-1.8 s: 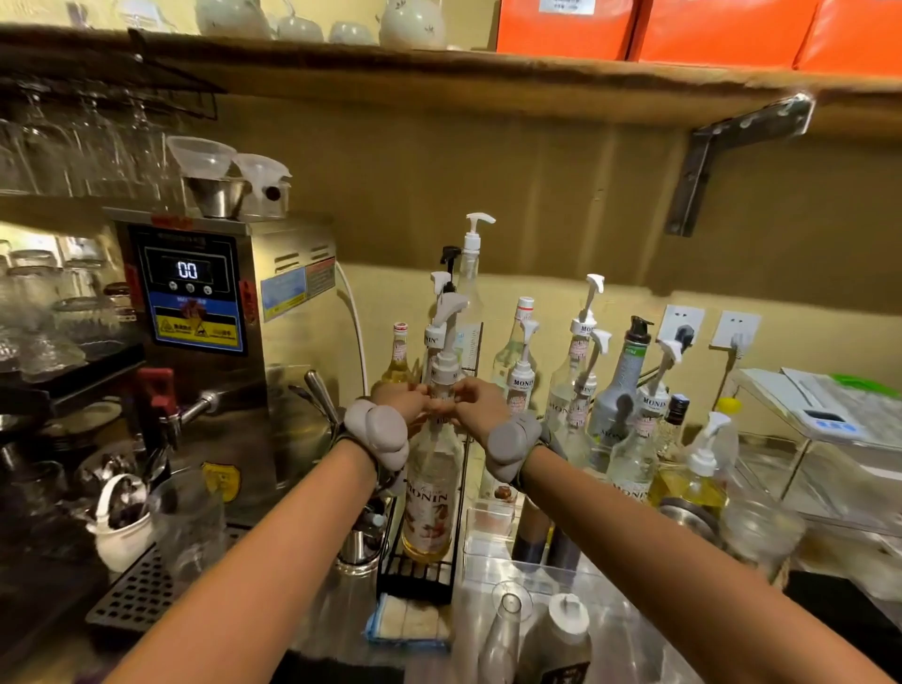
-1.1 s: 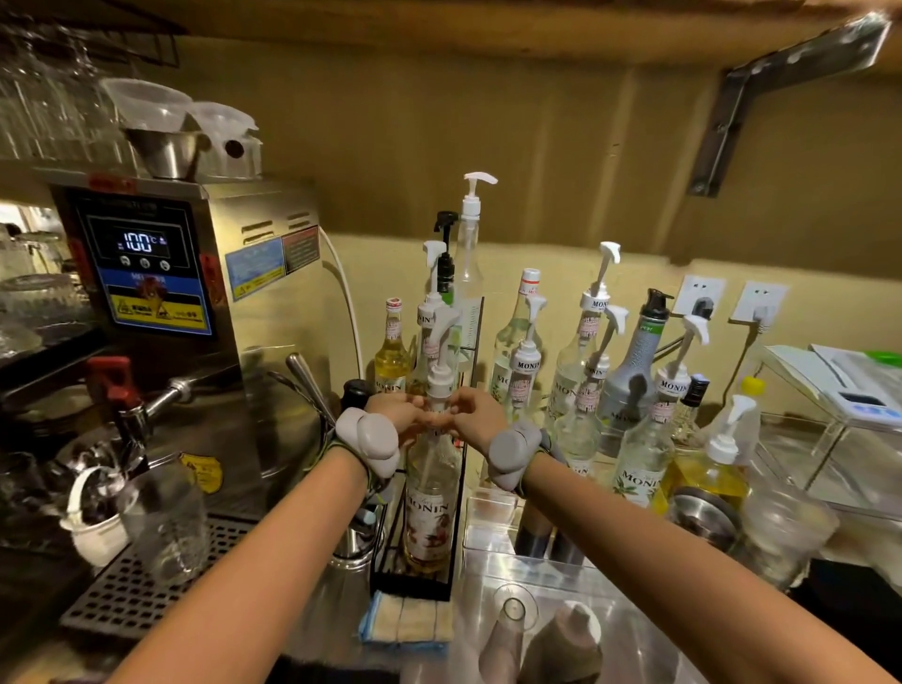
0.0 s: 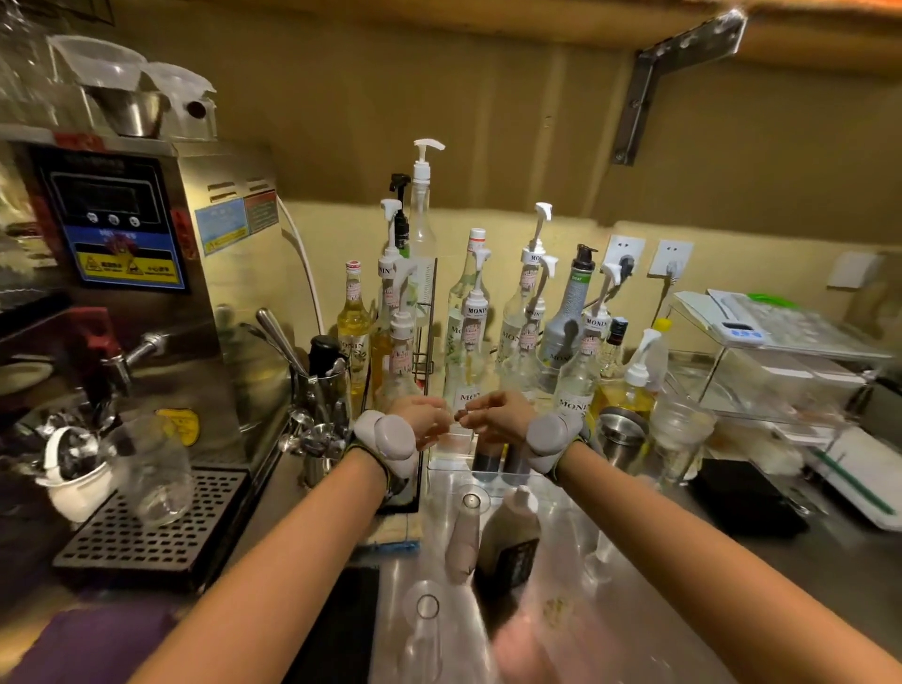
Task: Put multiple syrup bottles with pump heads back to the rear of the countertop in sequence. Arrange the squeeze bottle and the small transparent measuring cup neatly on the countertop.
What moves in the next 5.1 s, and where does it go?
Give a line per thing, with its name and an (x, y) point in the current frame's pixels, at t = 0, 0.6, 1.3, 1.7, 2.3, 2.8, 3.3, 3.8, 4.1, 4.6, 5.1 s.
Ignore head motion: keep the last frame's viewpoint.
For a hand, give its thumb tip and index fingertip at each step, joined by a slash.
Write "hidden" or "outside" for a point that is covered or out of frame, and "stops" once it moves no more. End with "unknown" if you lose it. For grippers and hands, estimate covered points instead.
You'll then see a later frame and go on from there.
white-capped squeeze bottle with black label: (509, 543) (508, 543) (511, 547) (530, 498) (491, 400) (458, 424) (454, 445) (455, 454) (457, 452) (460, 449) (454, 439)
left hand: (450, 424)/(455, 408) (508, 502)/(515, 486) (509, 512)/(513, 512) (526, 455)/(527, 456) (491, 359)/(491, 351) (458, 383)/(463, 373) (442, 416)/(457, 403) (442, 419)/(456, 412) (447, 418)/(457, 408) (467, 414)/(477, 403) (457, 479)/(462, 477)
right hand: (464, 426)/(468, 413) (510, 511)/(512, 487) (513, 521)/(522, 505) (527, 465)/(547, 459) (490, 361)/(516, 358) (451, 382)/(474, 375) (451, 406)/(463, 404) (467, 400)/(469, 409) (456, 411)/(469, 396) (466, 422)/(470, 414) (466, 492)/(480, 496)

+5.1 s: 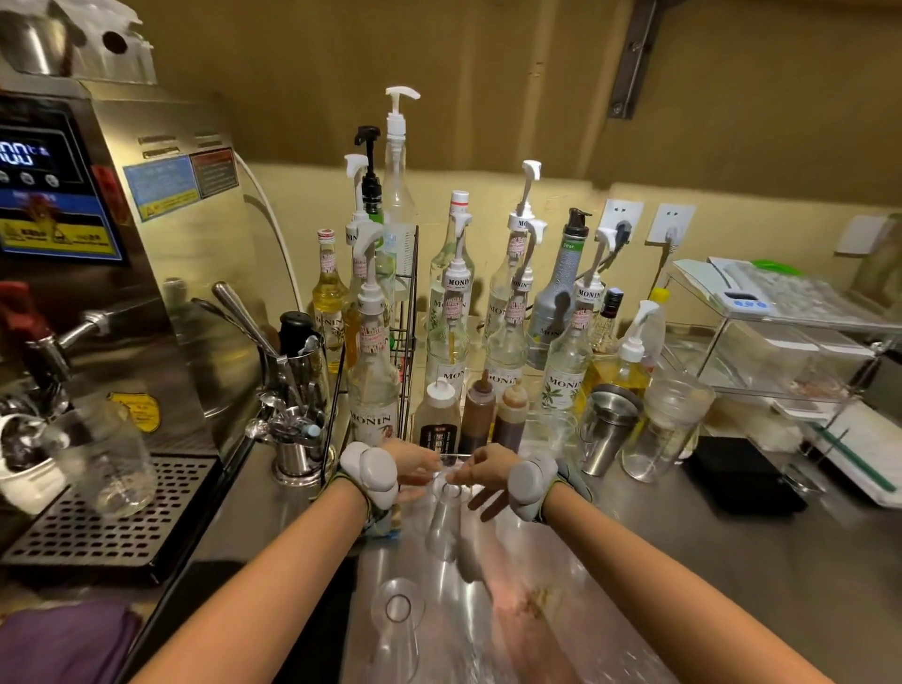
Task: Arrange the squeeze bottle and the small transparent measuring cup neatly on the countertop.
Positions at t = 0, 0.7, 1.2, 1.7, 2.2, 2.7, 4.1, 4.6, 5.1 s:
tall clear plastic measuring cup: (447, 519) (422, 496) (421, 470) (420, 468) (416, 459) stops
tall clear plastic measuring cup: (396, 635) (396, 635) (396, 635) (396, 635) (396, 635) (396, 635) (465, 518) (463, 486) (451, 464)
left hand: (436, 466)/(443, 464) (429, 468)/(428, 477) (417, 446)/(417, 464) (411, 449)/(408, 469) (410, 501)/(413, 528) (402, 588)/(404, 594) (477, 479)/(485, 517) (471, 450)/(477, 488) (461, 449)/(463, 475)
right hand: (446, 480)/(461, 484) (427, 454)/(435, 479) (415, 432)/(423, 470) (422, 443)/(438, 476) (415, 503)/(425, 533) (415, 554)/(403, 586) (465, 472)/(466, 500) (469, 447)/(465, 477) (463, 430)/(457, 463)

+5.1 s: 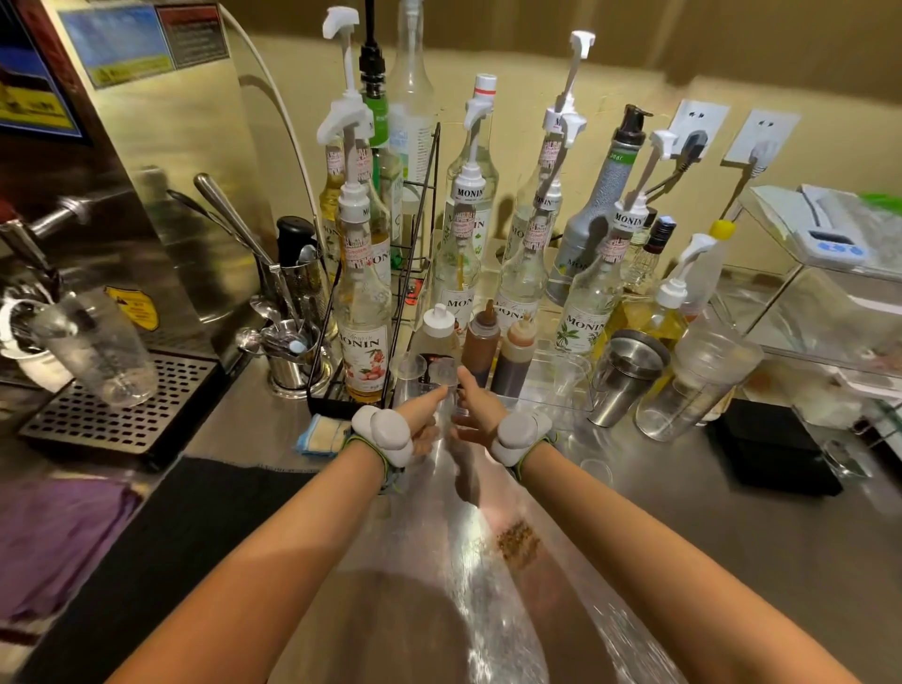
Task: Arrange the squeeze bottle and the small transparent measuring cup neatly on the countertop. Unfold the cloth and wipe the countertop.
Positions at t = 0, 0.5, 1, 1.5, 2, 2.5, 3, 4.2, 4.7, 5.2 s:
small clear plastic measuring cup: (593, 477) (593, 477) (593, 477) (565, 477) (512, 450) (469, 421) (473, 410) stops
beige cloth with blue edging: (326, 436) (326, 436) (326, 436) (326, 436) (326, 436) (326, 436) (326, 436) (326, 436) (306, 432) (304, 428)
left hand: (450, 385)/(447, 412) (473, 405)/(469, 430) (547, 438)/(542, 457) (559, 455)/(563, 465) (515, 429)/(515, 445) (465, 431)/(469, 438) (469, 426)/(472, 426) (343, 434)/(354, 431) (302, 436)/(320, 436) (320, 421)/(312, 428)
right hand: (456, 364)/(449, 397) (491, 386)/(488, 407) (583, 437)/(583, 446) (563, 453)/(569, 455) (517, 431)/(515, 434) (468, 409)/(468, 412) (470, 401)/(471, 407) (406, 452)/(404, 457) (326, 439)/(323, 438) (338, 435)/(330, 433)

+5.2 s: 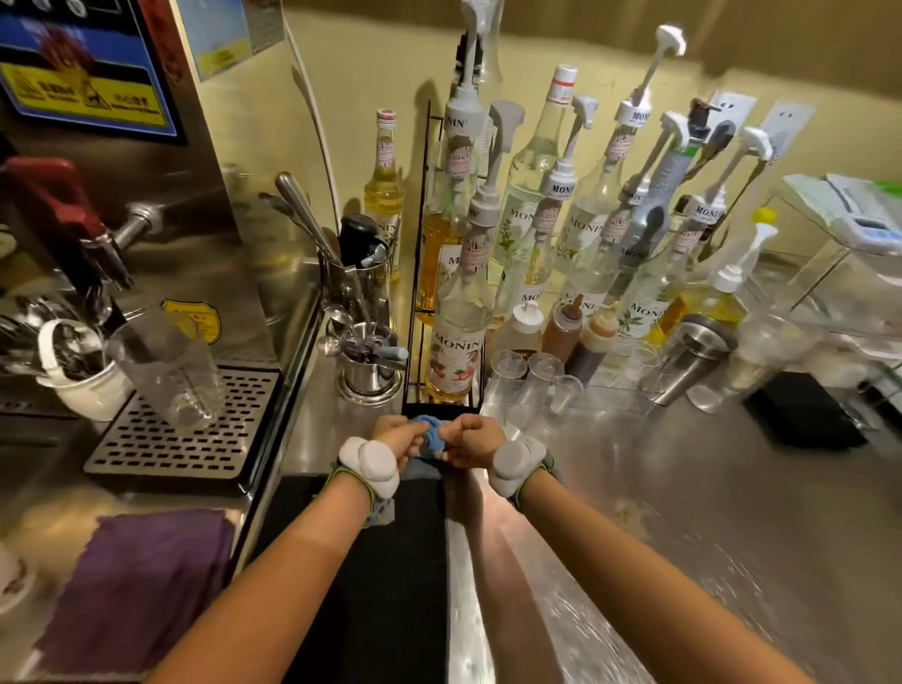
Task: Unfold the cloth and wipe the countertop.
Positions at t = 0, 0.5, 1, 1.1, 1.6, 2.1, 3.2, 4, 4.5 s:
beige cloth with blue edging: (430, 436) (471, 447) (545, 466) (560, 474) (631, 523) (666, 584) (624, 630) (597, 546) (593, 543)
left hand: (423, 426)/(425, 435) (460, 426)/(452, 438) (528, 434)/(530, 445) (550, 441)/(548, 450) (623, 487)/(622, 505) (642, 529)/(663, 547) (578, 514)/(565, 504) (605, 508)/(568, 458) (602, 508)/(567, 459)
right hand: (447, 439)/(449, 437) (488, 427)/(484, 436) (568, 438)/(582, 447) (592, 454)/(610, 462) (654, 492)/(684, 498) (692, 554)/(710, 567) (702, 541)/(733, 550) (600, 511)/(601, 469) (593, 509)/(597, 466)

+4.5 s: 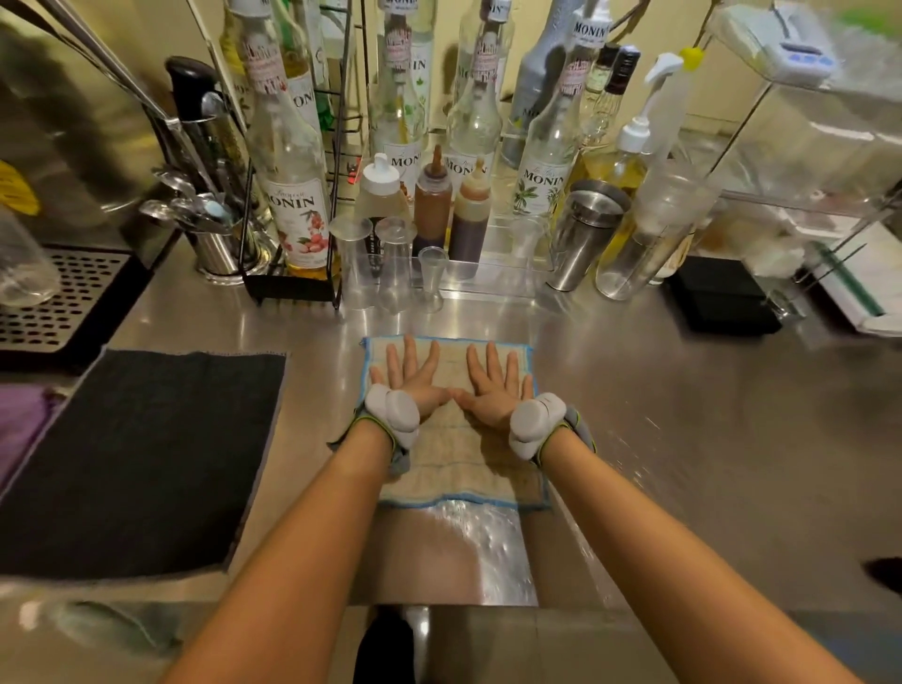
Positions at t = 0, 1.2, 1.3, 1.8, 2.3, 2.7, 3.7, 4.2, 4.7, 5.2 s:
beige cloth with blue edging: (451, 422) (466, 452) (469, 439) (465, 425) (459, 439) (436, 423) (501, 375) (537, 385) (490, 392) (494, 403)
left hand: (459, 385)/(435, 340) (401, 393)/(349, 352) (406, 387)/(351, 351) (409, 386)/(354, 352) (410, 393)/(349, 351) (425, 381)/(353, 339) (433, 342)/(344, 331) (425, 354)/(350, 334) (439, 358)/(358, 335) (407, 363)/(350, 340)
right hand: (451, 387)/(470, 348) (437, 428)/(477, 371) (445, 407)/(490, 359) (437, 399)/(497, 353) (427, 413)/(488, 362) (410, 410)/(450, 350) (465, 356)/(502, 305) (499, 365)/(531, 314) (451, 390)/(480, 321) (448, 393)/(495, 332)

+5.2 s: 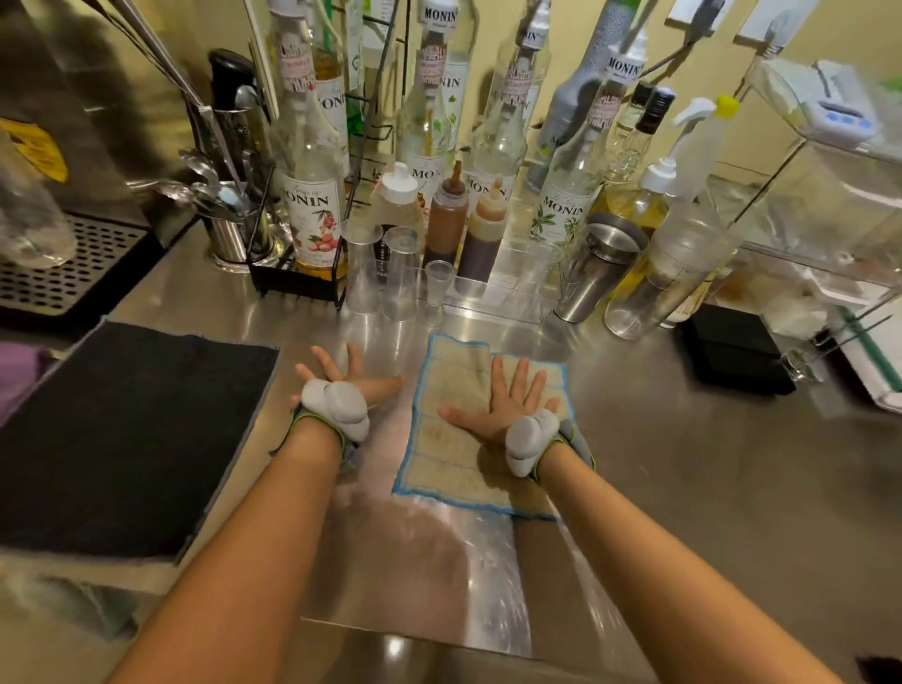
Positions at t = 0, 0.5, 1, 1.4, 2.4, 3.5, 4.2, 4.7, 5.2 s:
beige cloth with blue edging: (486, 426) (362, 449) (357, 446) (369, 487) (434, 465) (550, 472) (568, 407) (542, 478) (459, 545)
left hand: (404, 373)/(350, 342) (300, 384)/(284, 348) (314, 390)/(297, 350) (373, 449)/(369, 401) (447, 442)/(432, 382) (555, 446)/(540, 391) (563, 384)/(560, 341) (539, 452)/(533, 397) (455, 517)/(451, 445)
right hand: (441, 409)/(497, 354) (307, 432)/(379, 361) (309, 429)/(380, 362) (351, 454)/(394, 395) (419, 451)/(458, 389) (535, 454)/(565, 397) (550, 390)/(583, 344) (520, 463)/(560, 404) (427, 536)/(481, 457)

